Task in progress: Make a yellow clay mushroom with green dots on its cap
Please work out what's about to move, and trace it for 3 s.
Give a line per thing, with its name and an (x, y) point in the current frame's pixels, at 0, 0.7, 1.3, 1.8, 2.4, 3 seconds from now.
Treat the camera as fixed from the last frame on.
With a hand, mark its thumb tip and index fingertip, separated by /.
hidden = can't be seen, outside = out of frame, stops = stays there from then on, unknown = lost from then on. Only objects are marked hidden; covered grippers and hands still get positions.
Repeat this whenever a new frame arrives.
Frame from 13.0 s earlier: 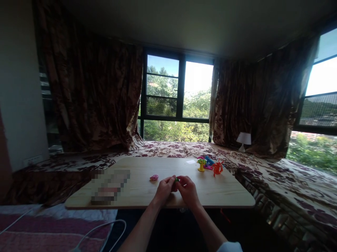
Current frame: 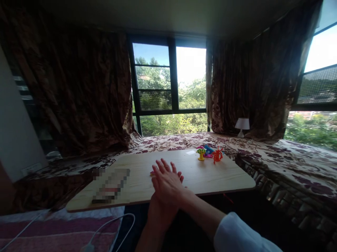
green clay piece: hidden (173, 184) (187, 170) (187, 170) (186, 170) hidden
pink clay piece: hidden (153, 173) (153, 170) (169, 173) (169, 176) (164, 182)
left hand: (167, 178)/(173, 169) (171, 184)/(175, 181) (159, 171)/(160, 167) (169, 173)/(170, 171) (167, 174)/(170, 175) (167, 177)/(170, 172)
right hand: (154, 182)/(153, 168) (173, 191)/(168, 182) (188, 171)/(186, 169) (172, 178)/(170, 170) (173, 178)/(170, 175) (172, 179)/(169, 179)

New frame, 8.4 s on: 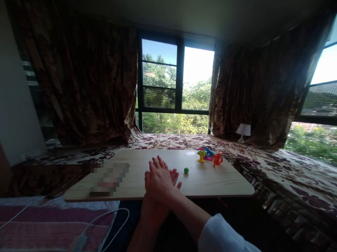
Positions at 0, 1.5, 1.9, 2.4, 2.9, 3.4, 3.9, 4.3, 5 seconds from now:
pink clay piece: hidden hidden (165, 185) (171, 178) (170, 176) (170, 173) (169, 175) (168, 174) (169, 173)
left hand: (154, 177)/(166, 168) (168, 177)/(172, 167) (166, 179)/(170, 175) (169, 176)/(170, 174) (170, 176)/(169, 173) (167, 174)/(166, 171) (168, 175)/(168, 171) (166, 173)/(167, 170) (172, 173)/(171, 167)

